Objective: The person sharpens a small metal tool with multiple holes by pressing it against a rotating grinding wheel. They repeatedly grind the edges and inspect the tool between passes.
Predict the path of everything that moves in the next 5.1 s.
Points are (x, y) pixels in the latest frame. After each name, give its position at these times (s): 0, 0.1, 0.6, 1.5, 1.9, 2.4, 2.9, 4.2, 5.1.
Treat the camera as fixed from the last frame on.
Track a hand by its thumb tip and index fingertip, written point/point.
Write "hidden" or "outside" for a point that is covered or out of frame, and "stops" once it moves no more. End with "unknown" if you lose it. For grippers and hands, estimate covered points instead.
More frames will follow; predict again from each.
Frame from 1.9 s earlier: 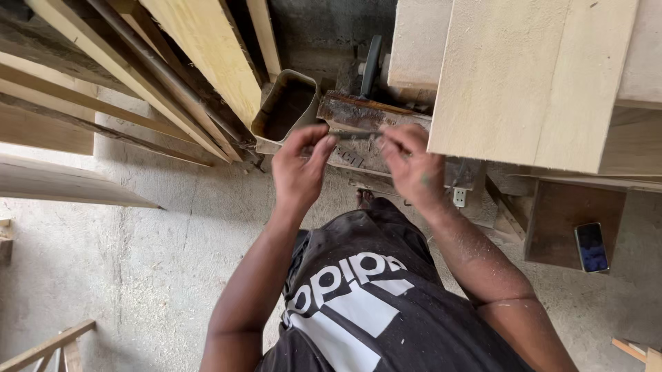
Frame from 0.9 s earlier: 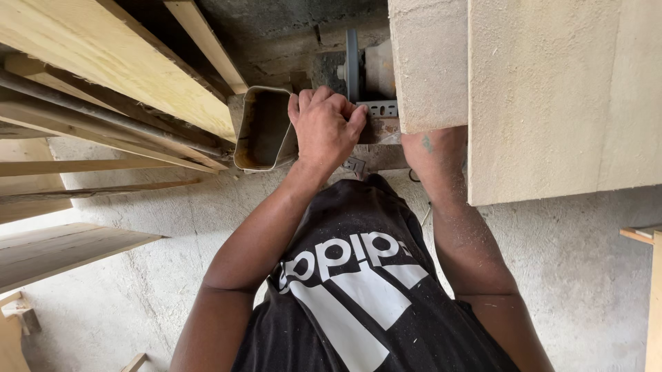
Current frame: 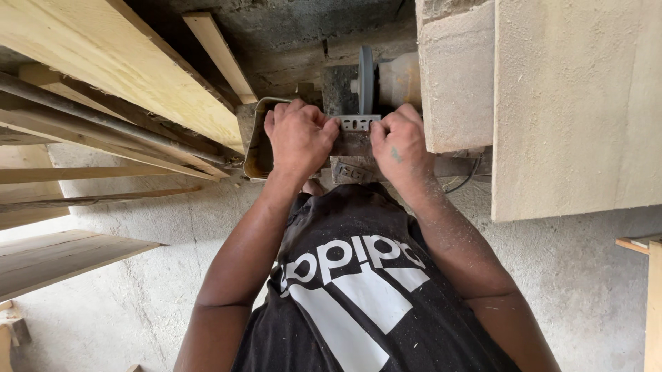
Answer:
small perforated metal blade: (355, 122) (345, 124) (388, 129) (349, 133) (388, 135) (346, 131) (398, 131) (347, 131) (348, 130)
left hand: (337, 124)/(325, 132) (327, 126)/(316, 135) (368, 133)/(356, 138) (328, 135)/(319, 142) (367, 135)/(356, 138) (325, 132)/(316, 136) (377, 132)/(365, 137) (326, 134)/(317, 139) (329, 131)/(318, 135)
right hand: (374, 124)/(384, 134) (366, 128)/(375, 137) (409, 131)/(417, 130) (367, 132)/(379, 141) (410, 132)/(416, 136) (364, 131)/(373, 137) (419, 133)/(423, 136) (364, 128)/(372, 136) (368, 132)/(376, 137)

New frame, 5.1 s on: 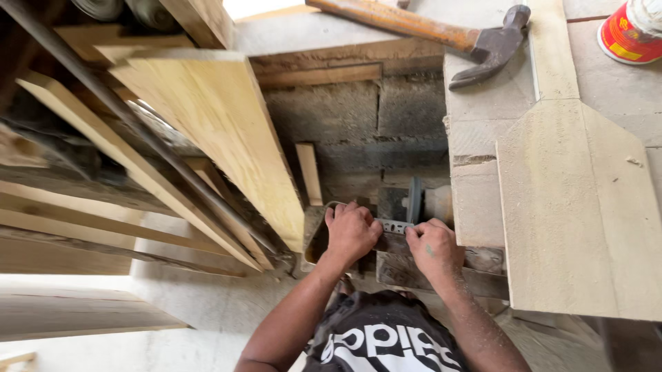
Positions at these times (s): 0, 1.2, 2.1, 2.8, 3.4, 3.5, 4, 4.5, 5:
small perforated metal blade: (393, 226) (392, 230) (394, 228) (427, 232) (415, 229) (423, 231) (407, 227) (420, 229) (412, 227)
left hand: (377, 225)/(368, 228) (375, 228)/(366, 230) (377, 226)/(367, 229) (414, 232)/(403, 233) (398, 227)/(389, 226) (407, 228)/(398, 227) (390, 226)/(381, 229) (403, 225)/(394, 227) (394, 225)/(384, 230)
right hand: (409, 230)/(416, 236) (407, 230)/(413, 237) (409, 228)/(416, 235) (444, 224)/(455, 225) (429, 230)/(437, 237) (439, 230)/(446, 235) (422, 229)/(427, 234) (435, 231)/(443, 235) (425, 228)/(431, 235)

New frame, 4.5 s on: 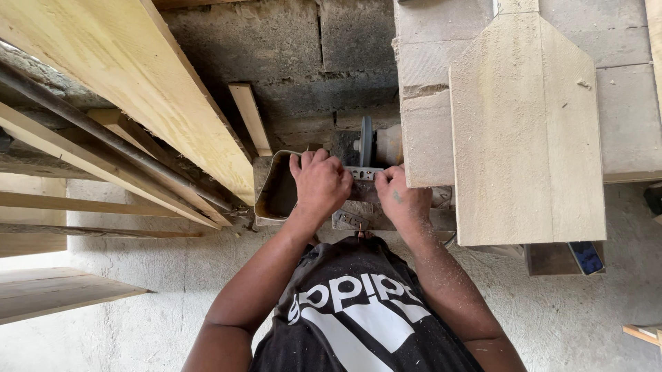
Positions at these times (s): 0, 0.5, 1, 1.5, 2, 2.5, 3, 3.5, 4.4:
small perforated metal blade: (363, 174) (355, 172) (363, 171) (356, 170) (372, 170) (355, 169) (364, 169) (362, 176) (366, 260)
left hand: (346, 172)/(338, 174) (337, 172)/(328, 177) (345, 168)/(338, 171) (338, 170)/(331, 174) (354, 168)/(347, 169) (336, 169)/(327, 165) (347, 168)/(339, 171) (347, 173)/(341, 172) (357, 258)/(348, 242)
right hand: (377, 174)/(384, 178) (367, 173)/(373, 178) (377, 171)/(383, 177) (368, 170)/(375, 174) (388, 174)/(394, 179) (370, 171)/(375, 175) (380, 170)/(386, 175) (378, 185)/(383, 188) (383, 289)/(385, 273)

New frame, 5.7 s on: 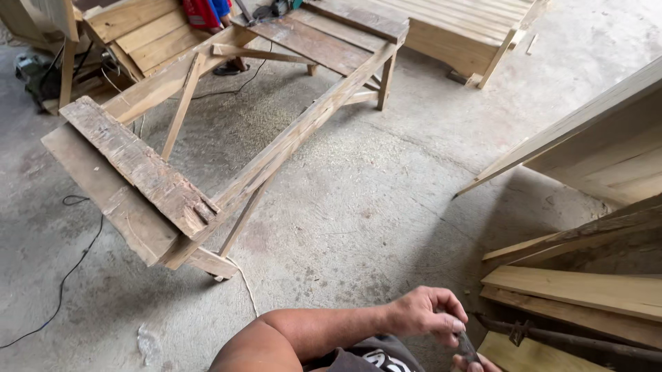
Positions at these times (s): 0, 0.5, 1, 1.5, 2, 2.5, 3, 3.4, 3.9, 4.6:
small perforated metal blade: (464, 345) (384, 296) (362, 297) (386, 319) outside outside outside (391, 275) (353, 273) (346, 250)
left hand: (458, 326)/(463, 324) (378, 277)/(379, 277) (356, 280)/(369, 269) (385, 299)/(396, 299) (436, 325)/(442, 322) (480, 358)/(478, 348) (456, 325)/(460, 318) (390, 262)/(395, 264) (353, 255)/(357, 259) (344, 260)/(359, 235)
right hand: (465, 342)/(459, 335) (398, 303)/(393, 299) (370, 324)/(362, 320) (390, 340)/(383, 333) outside outside (558, 366)/(559, 362) (400, 277)/(398, 274) (362, 282)/(359, 280) (345, 275)/(350, 267)

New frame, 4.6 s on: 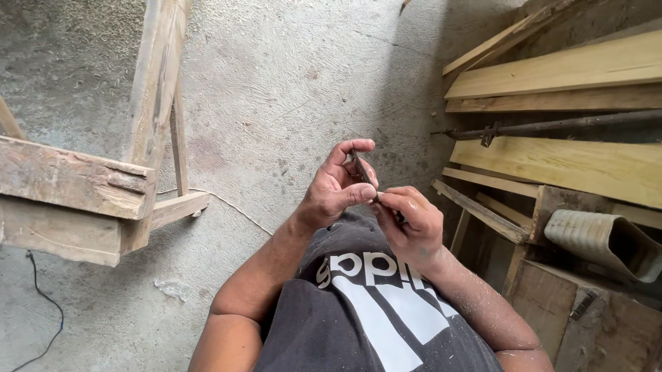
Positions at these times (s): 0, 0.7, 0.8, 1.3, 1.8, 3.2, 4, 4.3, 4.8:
small perforated metal blade: (363, 176) (377, 185) (377, 187) (379, 187) (431, 209) outside outside outside (658, 345)
left hand: (370, 192)/(370, 146) (368, 190)/(391, 149) (368, 192)/(393, 151) (366, 196)/(401, 149) (420, 195)/(455, 189) outside outside outside outside
right hand: (376, 207)/(381, 199) (381, 215)/(384, 207) (379, 217)/(385, 209) (376, 222)/(384, 213) (425, 241)/(438, 233) outside outside outside (649, 361)/(641, 361)

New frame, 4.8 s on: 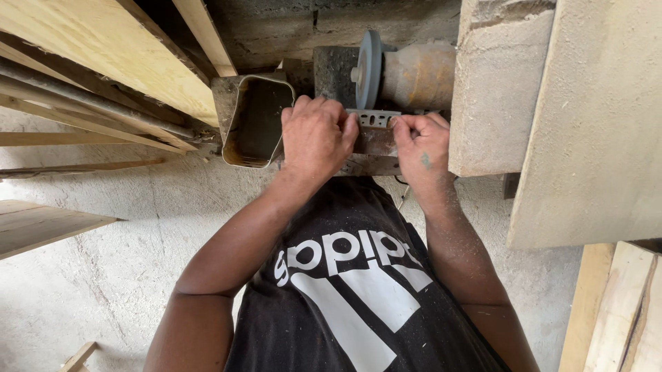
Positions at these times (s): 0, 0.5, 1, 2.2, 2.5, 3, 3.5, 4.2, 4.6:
small perforated metal blade: (372, 119) (364, 117) (340, 115) (387, 119) (355, 117) (344, 116) (362, 117) (385, 119) (344, 115)
left hand: (354, 118)/(340, 125) (344, 117)/(329, 127) (319, 115)/(306, 124) (365, 117)/(351, 122) (334, 118)/(320, 118) (321, 116)/(311, 121) (339, 118)/(329, 122) (363, 118)/(350, 122) (322, 115)/(310, 120)
right hand: (397, 120)/(399, 122) (386, 125)/(390, 125) (363, 119)/(368, 123) (409, 123)/(413, 127) (378, 121)/(383, 125) (368, 119)/(373, 122) (386, 121)/(390, 124) (406, 122)/(410, 126) (368, 121)/(373, 124)

